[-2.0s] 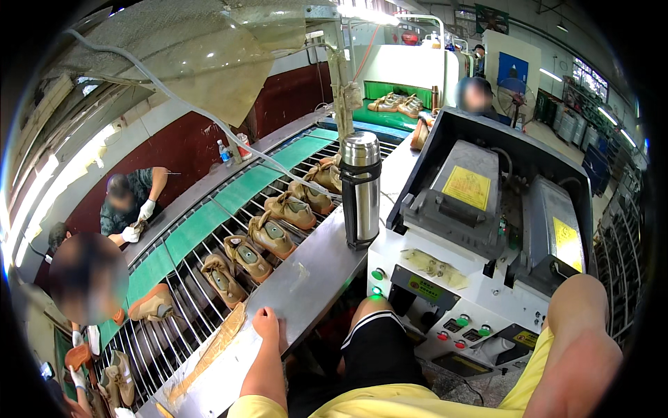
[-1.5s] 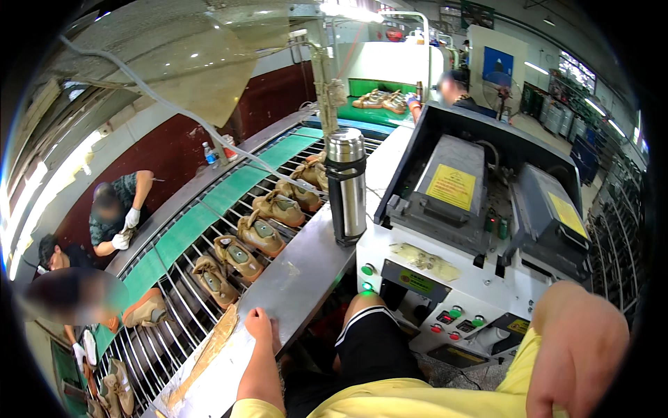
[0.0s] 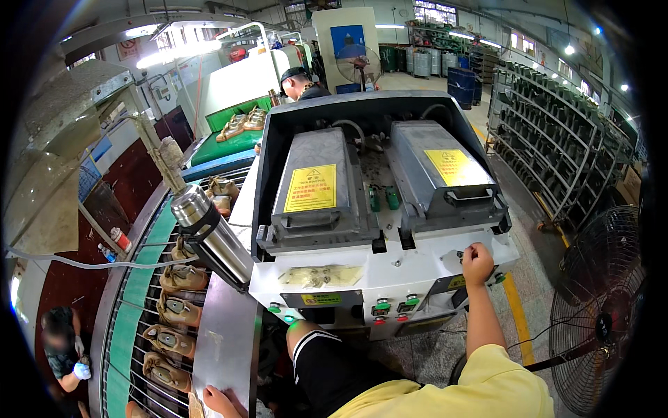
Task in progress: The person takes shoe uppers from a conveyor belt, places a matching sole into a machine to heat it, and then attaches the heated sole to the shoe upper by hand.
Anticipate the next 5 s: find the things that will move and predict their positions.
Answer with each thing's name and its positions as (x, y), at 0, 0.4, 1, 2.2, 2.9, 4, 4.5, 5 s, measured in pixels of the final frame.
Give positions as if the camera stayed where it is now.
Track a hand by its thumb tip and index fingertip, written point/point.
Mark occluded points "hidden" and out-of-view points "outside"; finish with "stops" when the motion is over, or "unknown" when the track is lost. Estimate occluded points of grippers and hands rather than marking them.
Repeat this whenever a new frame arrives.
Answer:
tan sneaker with gum sole: hidden hidden (443, 183) (425, 201) outside (168, 386) stops
left hand: (207, 385)/(214, 390) (209, 386)/(216, 392) (209, 386)/(217, 393) (223, 365)/(230, 368) outside (149, 406)/(156, 405) (142, 406)/(151, 405) (146, 403)/(159, 406)
right hand: (471, 248)/(472, 250) (473, 248)/(475, 249) (467, 223)/(479, 210) (416, 245)/(417, 219) (315, 388)/(303, 370) (221, 385)/(209, 374) (223, 389)/(211, 378) unknown

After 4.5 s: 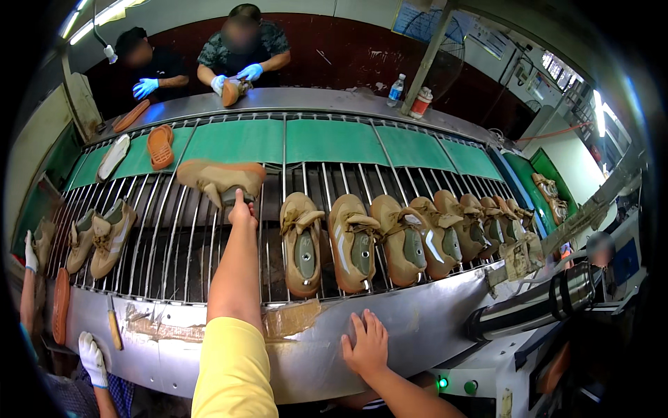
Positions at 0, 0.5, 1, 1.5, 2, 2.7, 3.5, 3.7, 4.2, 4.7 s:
tan sneaker with gum sole: (221, 182) (220, 187) (217, 190) (219, 182) (219, 203) (210, 204) outside outside hidden hidden
left hand: (238, 189)/(245, 201) (247, 196)/(248, 209) (226, 195)/(240, 194) (229, 191)/(232, 199) (223, 226)/(202, 215) (204, 213)/(200, 213) outside outside (366, 351)/(364, 352) (341, 334)/(340, 338)

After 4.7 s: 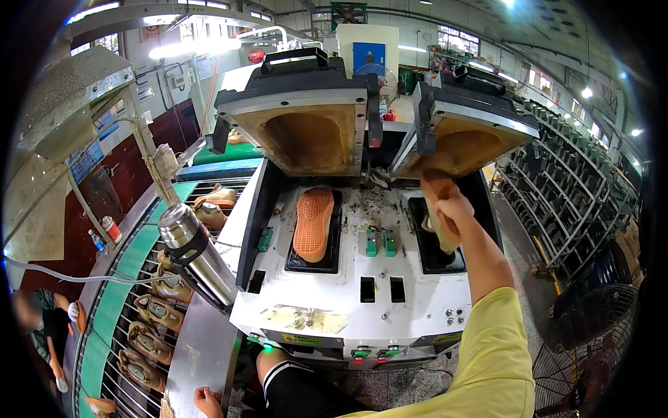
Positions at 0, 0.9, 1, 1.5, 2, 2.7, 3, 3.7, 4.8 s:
tan sneaker with gum sole: (441, 209) (440, 223) (444, 224) (444, 224) (449, 233) (449, 233) hidden hidden hidden
tan sneaker with gum sole: (313, 224) (313, 224) (313, 224) (313, 224) (313, 224) (313, 224) (328, 220) (340, 222) (133, 397)
left hand: (203, 388)/(206, 391) (216, 380)/(218, 383) (217, 378)/(219, 380) (221, 378)/(223, 379) (385, 387)/(385, 383) (209, 393)/(212, 393) outside outside (133, 402)/(128, 403)
right hand: (438, 210)/(450, 188) (427, 245)/(445, 219) (432, 242)/(445, 224) (433, 241)/(445, 224) (487, 353)/(479, 356) (319, 354)/(310, 348) (310, 220)/(335, 199) (317, 253)/(351, 234) (252, 387)/(252, 385)

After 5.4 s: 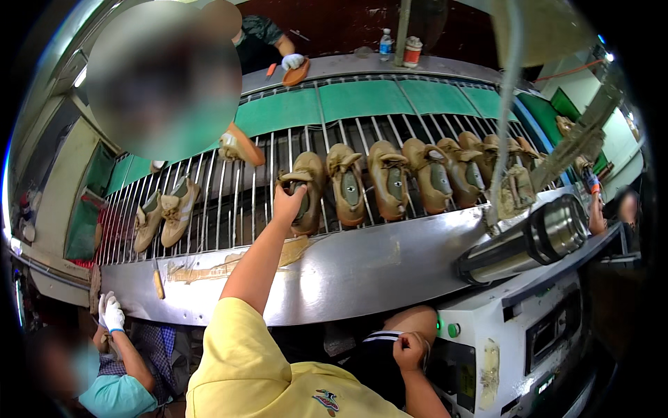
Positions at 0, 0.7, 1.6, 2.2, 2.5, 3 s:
tan sneaker with gum sole: (241, 145) (242, 145) (302, 386) (508, 395) (570, 349) (558, 326)
left hand: (305, 187)/(288, 184) (267, 157)/(246, 160) (258, 403)/(271, 362) (335, 305)/(342, 313) (294, 284)/(295, 294) (296, 294)/(294, 304)
right hand: (401, 339)/(402, 340) (403, 334)/(405, 336) (333, 367)/(292, 359) (478, 411)/(523, 390) (573, 347)/(590, 345) (558, 318)/(574, 323)

